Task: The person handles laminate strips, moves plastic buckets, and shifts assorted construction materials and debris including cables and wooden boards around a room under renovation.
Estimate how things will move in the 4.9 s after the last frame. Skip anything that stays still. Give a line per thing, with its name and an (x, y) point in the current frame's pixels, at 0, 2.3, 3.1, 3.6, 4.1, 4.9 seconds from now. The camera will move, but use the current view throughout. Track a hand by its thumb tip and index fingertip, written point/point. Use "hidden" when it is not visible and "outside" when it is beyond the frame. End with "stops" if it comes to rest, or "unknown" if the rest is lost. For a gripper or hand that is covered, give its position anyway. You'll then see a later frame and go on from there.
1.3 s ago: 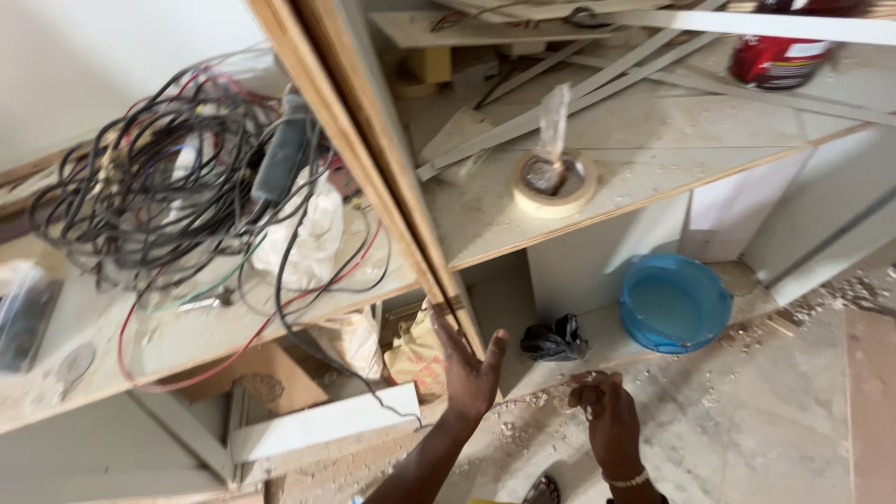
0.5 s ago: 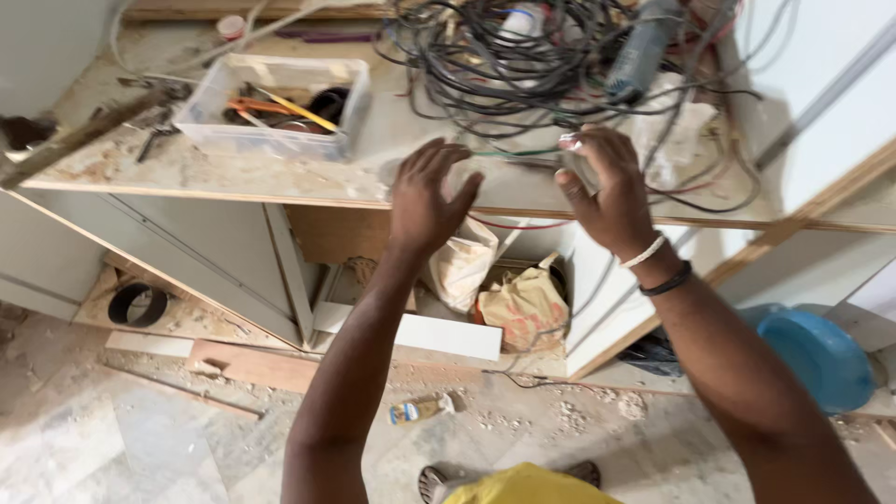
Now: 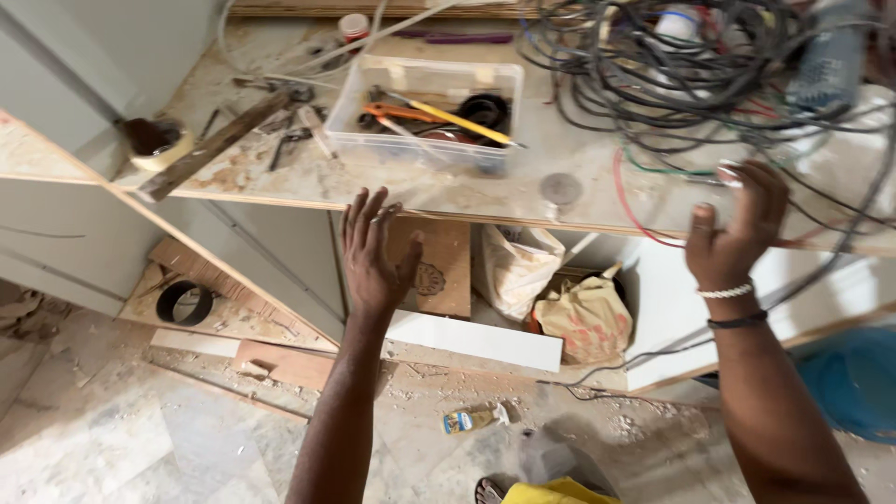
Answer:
left hand: (416, 229)/(398, 205) (104, 329)/(110, 310) (25, 320)/(39, 319) outside outside outside

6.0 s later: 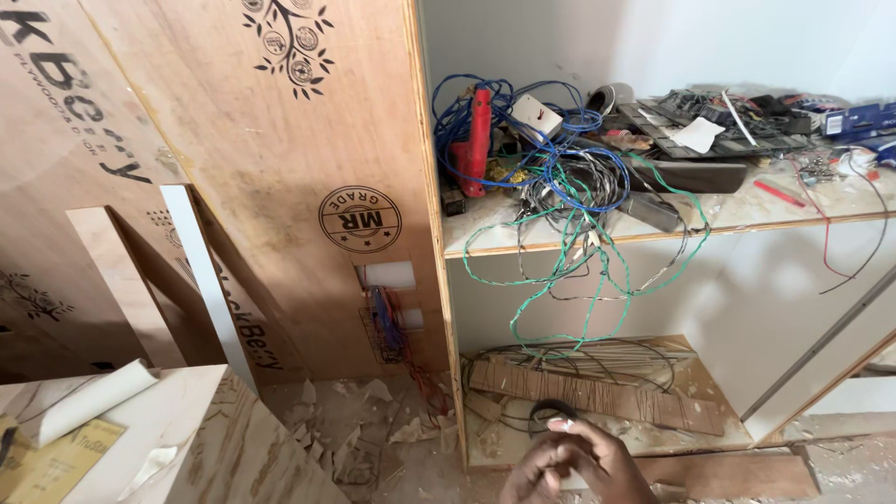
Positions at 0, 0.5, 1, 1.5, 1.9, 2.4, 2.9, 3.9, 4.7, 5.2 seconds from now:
left hand: (552, 462)/(570, 444) (558, 378)/(577, 374) (576, 380)/(582, 378) (583, 378)/(600, 392) (654, 489)/(659, 500) outside outside unknown
right hand: (567, 452)/(556, 429) (588, 371)/(575, 351) (572, 373)/(570, 342) (576, 375)/(588, 352) (646, 488)/(668, 458) outside outside unknown

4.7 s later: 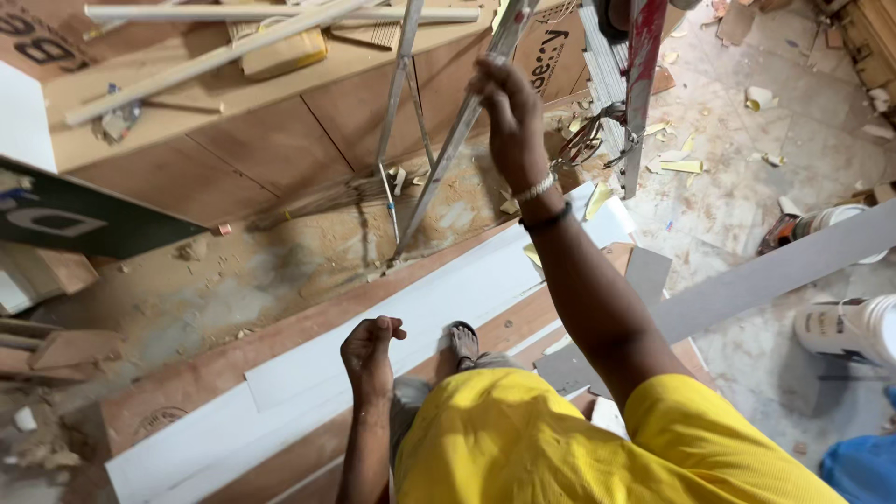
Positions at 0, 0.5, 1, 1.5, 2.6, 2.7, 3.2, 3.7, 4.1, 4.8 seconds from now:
left hand: (384, 324)/(393, 330) (352, 264)/(368, 288) (384, 179)/(395, 186) (493, 99)/(496, 73) (501, 97)/(498, 87) stops
right hand: (491, 95)/(482, 73) (495, 50)/(523, 32) (512, 58)/(533, 62) (476, 82)/(519, 34) (506, 115)/(526, 54) (506, 116)/(526, 56) (490, 102)/(536, 52) (466, 111)/(516, 57) (494, 111)/(518, 54) (500, 109)/(519, 59)

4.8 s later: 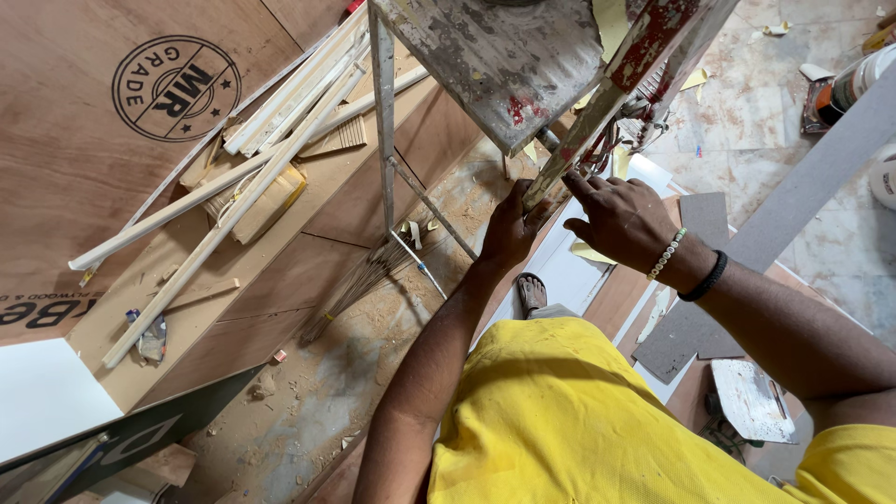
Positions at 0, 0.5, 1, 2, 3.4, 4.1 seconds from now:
left hand: (549, 203)/(537, 187) (552, 203)/(540, 190) (543, 219)/(534, 198) (411, 280)/(432, 279) (586, 282)/(590, 277) (537, 331)/(539, 371)
right hand: (568, 228)/(567, 168) (548, 239)/(558, 175) (531, 275)/(518, 240) (430, 272)/(444, 284) (564, 219)/(555, 252) (534, 365)/(520, 379)

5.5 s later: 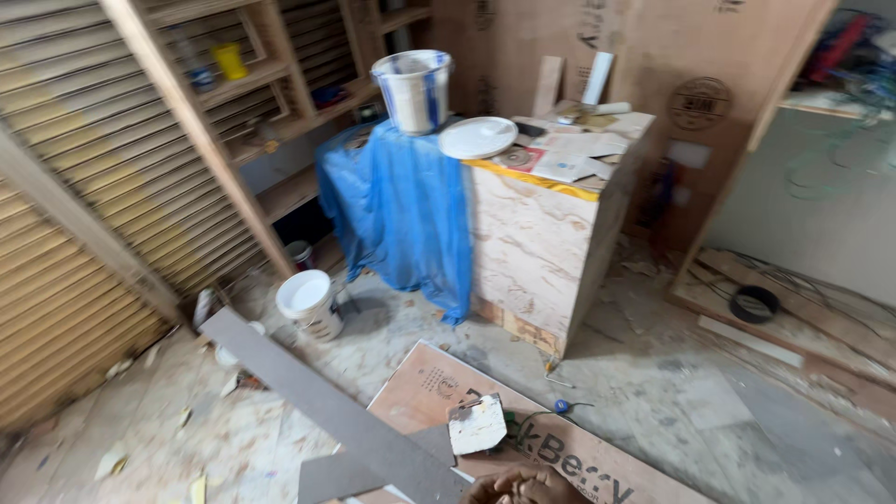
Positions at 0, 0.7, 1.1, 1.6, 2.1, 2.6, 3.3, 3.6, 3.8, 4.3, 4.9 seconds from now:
flattened white and red cardboard box with small supplies on it: (557, 151) (557, 151) (557, 151) (557, 151) (557, 151) (557, 151) (557, 151) (557, 151) (557, 151) (566, 153) (606, 145)
left hand: (512, 483)/(513, 473) (479, 466)/(482, 479) (445, 447)/(459, 487) (577, 382)/(586, 404) (599, 279)/(596, 277) (613, 195)/(601, 178) (602, 179)/(593, 172) (598, 175)/(587, 177) (605, 173)/(589, 172) (618, 172)/(599, 167) (649, 172)/(635, 172)
right hand: (523, 485)/(505, 485) (505, 468)/(493, 450) (645, 468)/(635, 467) (740, 394)/(728, 392) (753, 349)/(742, 344) (700, 261)/(690, 261) (623, 177)/(621, 153) (622, 171)/(615, 145) (621, 171)/(607, 150) (619, 162)/(602, 144) (652, 147)/(638, 144)

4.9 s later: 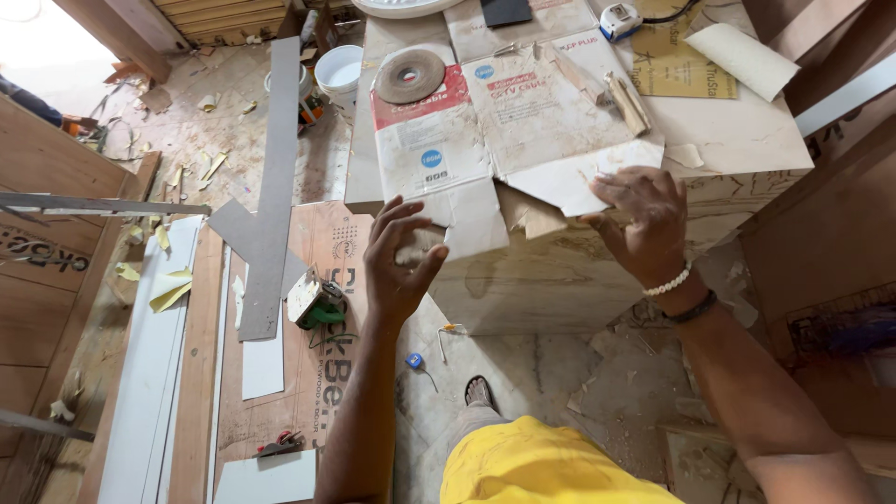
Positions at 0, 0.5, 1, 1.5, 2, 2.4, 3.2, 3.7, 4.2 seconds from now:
flattened white and red cardboard box with small supplies on it: (493, 133) (487, 167) (514, 189) (474, 198) (485, 184) (465, 213) (479, 283) stops
left hand: (445, 249)/(428, 225) (335, 298)/(357, 264) (432, 295)/(447, 279) (447, 320)/(436, 296) (515, 299)/(493, 277) (577, 307)/(562, 306) (699, 307)/(657, 324) (657, 303)/(639, 316) (650, 339)/(639, 345)
right hand: (585, 218)/(598, 189) (612, 275)/(633, 248) (671, 291)/(686, 263) (709, 278)/(723, 248) (881, 318)/(866, 309) (830, 153)/(812, 151) (755, 147)/(746, 159) (743, 129)/(733, 141) (673, 117)/(662, 122)

